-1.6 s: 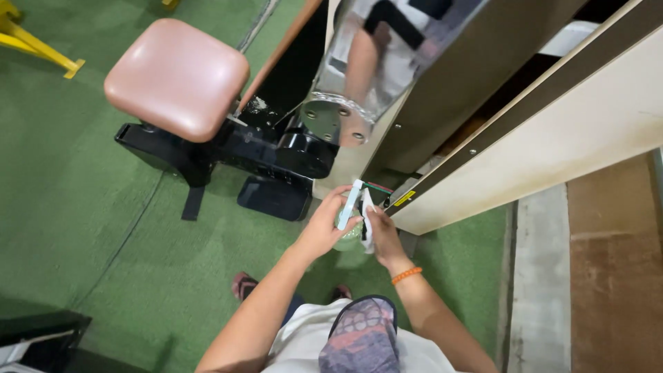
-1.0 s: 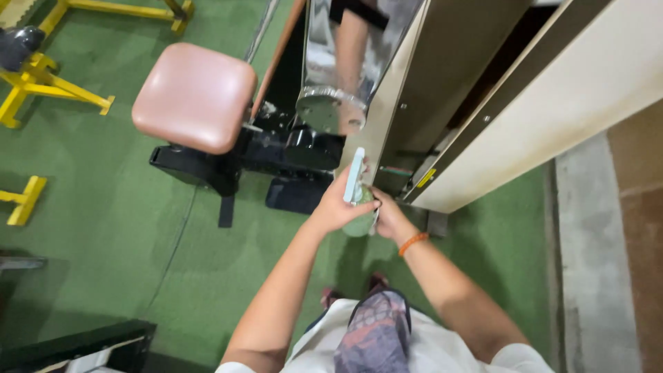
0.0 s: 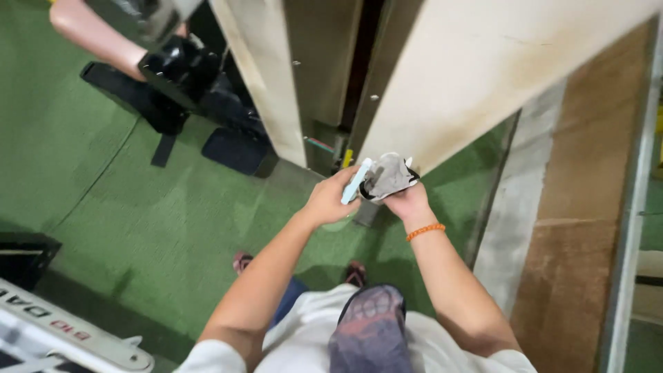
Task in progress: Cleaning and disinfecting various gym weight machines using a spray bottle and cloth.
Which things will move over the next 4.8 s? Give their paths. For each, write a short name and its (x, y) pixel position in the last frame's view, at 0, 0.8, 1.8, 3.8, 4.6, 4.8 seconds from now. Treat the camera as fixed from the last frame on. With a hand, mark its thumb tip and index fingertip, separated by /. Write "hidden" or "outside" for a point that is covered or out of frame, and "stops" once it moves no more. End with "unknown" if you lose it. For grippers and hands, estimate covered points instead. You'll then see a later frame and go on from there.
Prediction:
green spray bottle with light blue trigger head: (356, 184) (393, 173) (376, 180) (419, 171) (402, 187) (400, 185)
white and black cleaning cloth: (390, 176) (471, 70) (389, 161) (517, 55) (438, 166) (465, 146)
left hand: (357, 207)/(358, 172) (391, 190)/(396, 158) (383, 186)/(380, 163) (427, 177)/(430, 157) (405, 196)/(407, 173) (403, 194)/(407, 167)
right hand: (401, 163)/(389, 161) (448, 83)/(450, 48) (395, 168)/(381, 157) (518, 41)/(551, 23) (430, 173)/(451, 157) (449, 152)/(461, 140)

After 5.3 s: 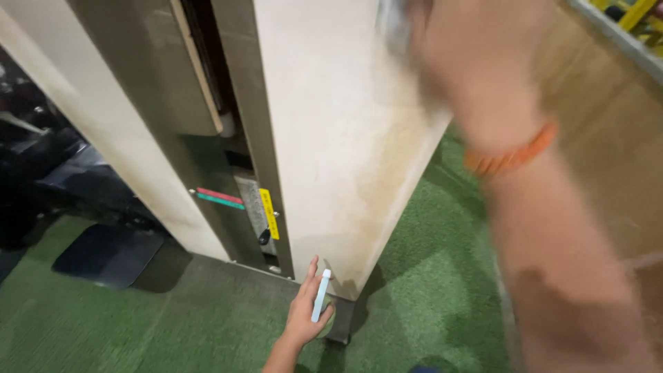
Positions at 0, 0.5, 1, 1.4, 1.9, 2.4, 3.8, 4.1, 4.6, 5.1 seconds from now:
green spray bottle with light blue trigger head: (322, 297) (298, 295) (302, 305) (303, 305) (323, 256) (342, 252) (201, 297) (185, 301) (188, 311) (188, 326)
white and black cleaning cloth: (402, 29) (292, 138) (318, 250) (335, 254) (369, 120) outside (232, 212) (168, 112) (229, 217) hidden
left hand: (328, 311)/(331, 278) (308, 303)/(298, 276) (306, 307)/(299, 278) (311, 313)/(303, 283) (334, 267)/(336, 232) (353, 267)/(356, 231) (218, 306)/(208, 288) (196, 315)/(180, 282) (202, 319)/(183, 289) (202, 330)/(181, 302)
right hand: (354, 53)/(368, 10) (280, 152)/(249, 126) (329, 261)/(311, 251) (345, 263)/(329, 254) (353, 144)/(327, 104) (385, 3)/outside (235, 222)/(224, 203) (164, 130)/(134, 106) (247, 217)/(219, 213) unknown

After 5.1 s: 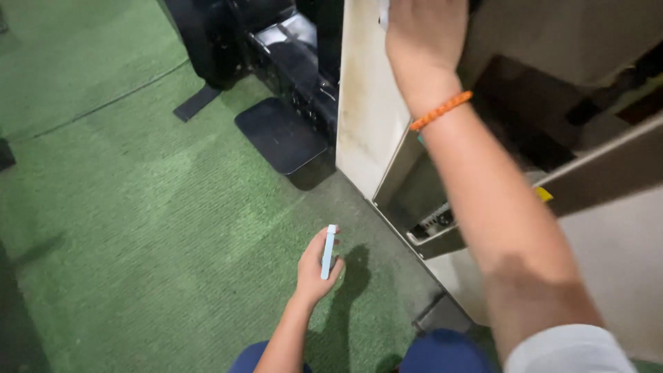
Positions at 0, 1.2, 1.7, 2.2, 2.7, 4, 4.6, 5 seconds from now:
green spray bottle with light blue trigger head: (328, 254) (332, 266) (328, 265) (345, 270) (368, 255) hidden hidden hidden
white and black cleaning cloth: hidden (330, 121) (368, 198) (431, 158) (428, 178) hidden hidden hidden
left hand: (336, 265)/(334, 230) (336, 271)/(334, 235) (331, 271)/(331, 237) (351, 281)/(351, 250) (372, 267)/(382, 229) unknown

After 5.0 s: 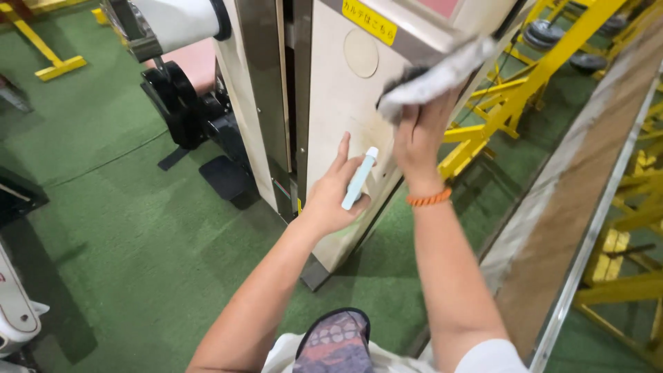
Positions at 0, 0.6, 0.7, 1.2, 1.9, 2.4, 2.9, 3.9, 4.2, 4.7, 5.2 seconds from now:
green spray bottle with light blue trigger head: (357, 186) (360, 191) (361, 188) (384, 182) (432, 173) (456, 171) (451, 173) (454, 168) (444, 165) (448, 163) (448, 170)
white and black cleaning cloth: (433, 81) (451, 67) (456, 60) (410, 158) (440, 142) (486, 23) (480, 29) outside outside (529, 1) (458, 118)
left hand: (361, 200)/(370, 161) (365, 204)/(366, 157) (366, 207)/(371, 166) (397, 198)/(397, 161) (438, 187)/(423, 155) (458, 180)/(462, 143) (459, 174)/(464, 140) (459, 167)/(463, 131) (451, 167)/(454, 133) (454, 166)/(455, 131) (453, 170)/(452, 149)
right hand: (409, 102)/(445, 74) (424, 96)/(418, 72) (437, 85)/(445, 52) (393, 178)/(400, 154) (418, 175)/(429, 139) (463, 49)/outside (464, 53)/(480, 3) outside outside (505, 27)/outside (440, 138)/(462, 103)

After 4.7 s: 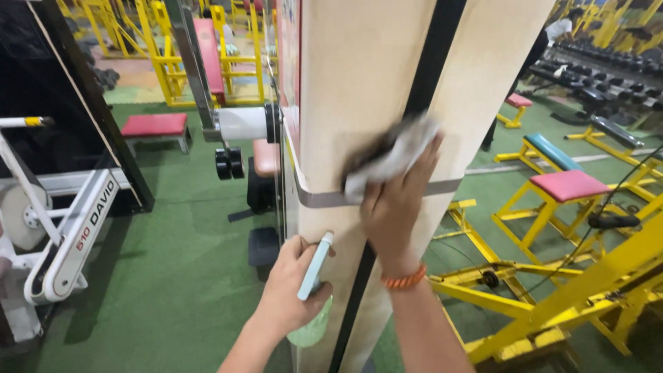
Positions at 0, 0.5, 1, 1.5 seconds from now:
green spray bottle with light blue trigger head: (314, 283) (320, 292) (310, 305) (373, 308)
white and black cleaning cloth: (390, 157) (371, 251) (364, 262) (400, 263)
left hand: (324, 290)/(332, 254) (333, 299)/(326, 271) (319, 302)/(323, 271) (380, 306)/(378, 281)
right hand: (372, 173)/(401, 140) (350, 264)/(375, 238) (341, 272)/(362, 248) (376, 275)/(403, 252)

